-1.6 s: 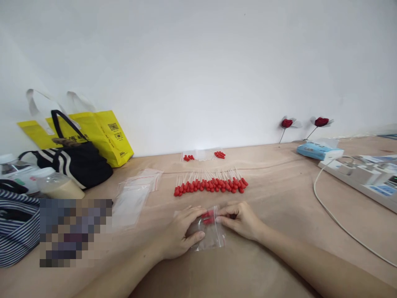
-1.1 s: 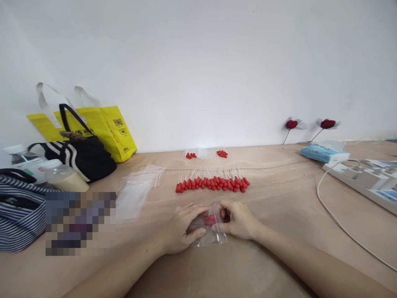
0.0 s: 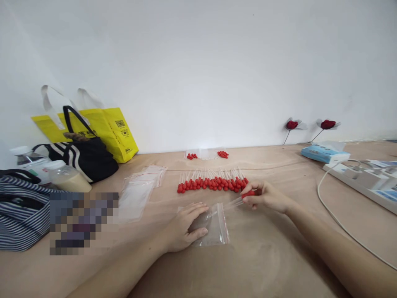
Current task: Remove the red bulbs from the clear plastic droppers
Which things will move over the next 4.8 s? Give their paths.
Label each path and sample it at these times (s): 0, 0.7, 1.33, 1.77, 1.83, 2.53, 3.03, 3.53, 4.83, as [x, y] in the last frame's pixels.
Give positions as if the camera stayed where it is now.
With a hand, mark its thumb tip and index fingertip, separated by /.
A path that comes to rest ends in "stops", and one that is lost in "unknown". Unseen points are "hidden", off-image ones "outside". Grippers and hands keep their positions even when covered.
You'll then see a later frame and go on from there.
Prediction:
clear zip bag: [208, 226] [202, 225] [202, 225] [202, 225] [202, 225] [202, 225] [202, 225] [202, 225] [181, 211]
pair of red-bulb droppers: [244, 196] [213, 202] [189, 185] [179, 177] [179, 178] [178, 184] [180, 185] [180, 186] hidden
left hand: [205, 232]/[209, 210] [220, 190]/[218, 197] unknown
right hand: [244, 201]/[245, 198] [230, 215]/[218, 209] [233, 212]/[224, 208] [233, 213]/[225, 212] [232, 213]/[225, 212] [232, 214]/[226, 215] [231, 214]/[226, 215] [230, 215]/[220, 210] [233, 231]/[223, 217]

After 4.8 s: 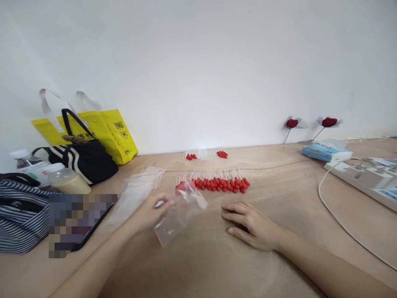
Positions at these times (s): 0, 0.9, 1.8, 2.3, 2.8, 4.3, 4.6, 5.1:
clear zip bag: [179, 213] [132, 206] stops
red dropper bulb: hidden hidden [220, 186] [204, 184] [198, 200] [205, 204] [205, 204] [193, 199]
clear dropper tube: hidden hidden hidden [217, 174] [208, 201] [210, 205] [210, 204] [216, 197]
left hand: [173, 203]/[168, 209] [195, 234]/[202, 210] [223, 186]/[225, 182] [206, 188]/[211, 182] [196, 204]/[198, 199] [204, 205]/[208, 203] [203, 204]/[208, 204] [192, 200]/[197, 199]
right hand: [232, 233]/[221, 219] [231, 232]/[220, 210] [234, 214]/[225, 200] [236, 207]/[230, 198] [212, 204]/[209, 198] [217, 205]/[209, 204] [217, 205]/[211, 206] [223, 199]/[216, 194]

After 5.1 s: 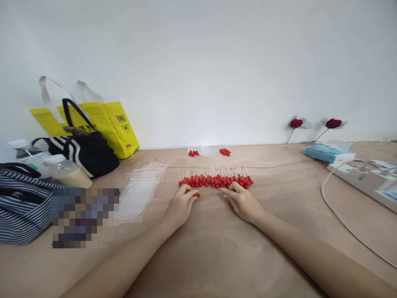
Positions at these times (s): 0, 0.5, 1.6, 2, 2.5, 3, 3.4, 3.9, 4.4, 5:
red dropper bulb: [197, 195] [188, 195] hidden hidden hidden hidden [181, 196] stops
clear dropper tube: [221, 193] [218, 190] [210, 203] stops
red dropper bulb: hidden hidden hidden [211, 183] [204, 187] [219, 189] [222, 187] [218, 192] [216, 194] [215, 199]
clear dropper tube: hidden hidden hidden hidden [215, 180] [229, 191] [231, 191] [228, 194] [226, 195] [225, 198]
left hand: [195, 196]/[199, 195] [192, 197]/[190, 196] [206, 186]/[208, 182] [213, 185]/[214, 185] [201, 191]/[206, 189] [201, 197]/[201, 193] [208, 195]/[209, 192] [202, 194]/[203, 191] [205, 201]/[204, 197] [205, 202]/[208, 199]
right hand: [227, 196]/[219, 190] [226, 196]/[219, 193] [226, 198]/[222, 195] [237, 198]/[232, 197] [233, 196]/[226, 186] [229, 194]/[223, 189] [232, 192]/[226, 188] [228, 196]/[223, 190] [225, 198]/[220, 194] [223, 201]/[219, 198]

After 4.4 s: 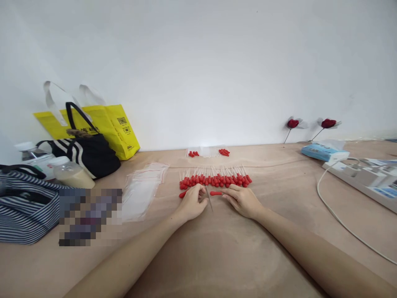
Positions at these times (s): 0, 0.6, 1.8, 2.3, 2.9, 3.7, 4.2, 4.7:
red dropper bulb: [216, 193] [215, 197] [211, 197] [211, 202] [212, 205] [184, 188] [188, 194] [190, 194]
clear dropper tube: [226, 194] [225, 196] [221, 197] [218, 202] [218, 203] [217, 189] [213, 192] [212, 196]
left hand: [205, 200]/[205, 195] [206, 200]/[208, 198] [199, 203]/[206, 197] [211, 205]/[209, 206] [208, 206]/[210, 208] [183, 189]/[187, 182] [193, 192]/[192, 195] [189, 179]/[181, 181]
right hand: [225, 196]/[220, 192] [223, 199]/[219, 197] [219, 199]/[216, 196] [219, 203]/[216, 201] [222, 205]/[216, 203] [227, 196]/[218, 188] [219, 193]/[213, 198] [212, 195]/[208, 200]

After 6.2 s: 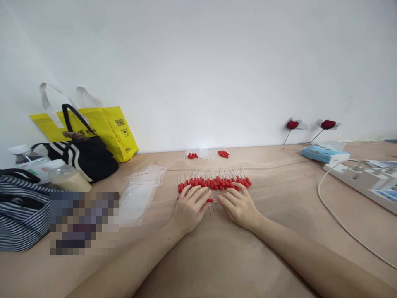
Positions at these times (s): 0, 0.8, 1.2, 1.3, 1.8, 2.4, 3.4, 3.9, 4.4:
red dropper bulb: [210, 200] [212, 205] [212, 205] [211, 205] [202, 200] [193, 198] hidden hidden hidden
red dropper bulb: hidden hidden hidden hidden hidden hidden [192, 184] [189, 185] [208, 202]
clear dropper tube: hidden hidden hidden hidden hidden hidden hidden [195, 175] [217, 196]
left hand: [210, 203]/[212, 196] [205, 204]/[214, 205] [205, 206]/[213, 207] [205, 206]/[214, 207] [199, 201]/[202, 200] [195, 199]/[195, 199] [197, 186]/[199, 184] [191, 180]/[194, 180] [202, 206]/[208, 204]
right hand: [223, 201]/[216, 200] [223, 204]/[215, 204] [224, 205]/[217, 206] [224, 205]/[217, 206] [227, 200]/[222, 196] [227, 200]/[216, 195] [209, 206]/[208, 201] [216, 200]/[212, 192] [227, 201]/[220, 191]

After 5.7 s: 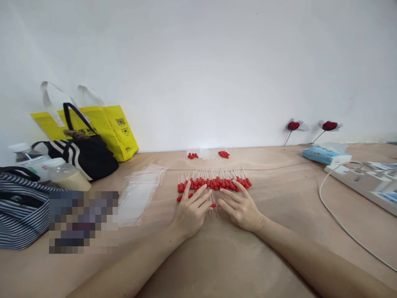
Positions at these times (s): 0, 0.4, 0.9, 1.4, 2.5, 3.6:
red dropper bulb: [213, 205] [213, 206] [202, 198] [183, 191] [188, 194] hidden
clear dropper tube: [218, 205] [219, 206] [228, 197] [220, 193] [215, 200] [218, 205]
left hand: [212, 206]/[213, 206] [208, 206]/[213, 207] [198, 200]/[202, 196] [185, 193]/[184, 190] [196, 194]/[195, 195] [201, 202]/[202, 203]
right hand: [224, 205]/[218, 204] [223, 205]/[219, 206] [233, 197]/[227, 191] [229, 201]/[220, 198] [209, 214]/[210, 202] [226, 202]/[222, 187]

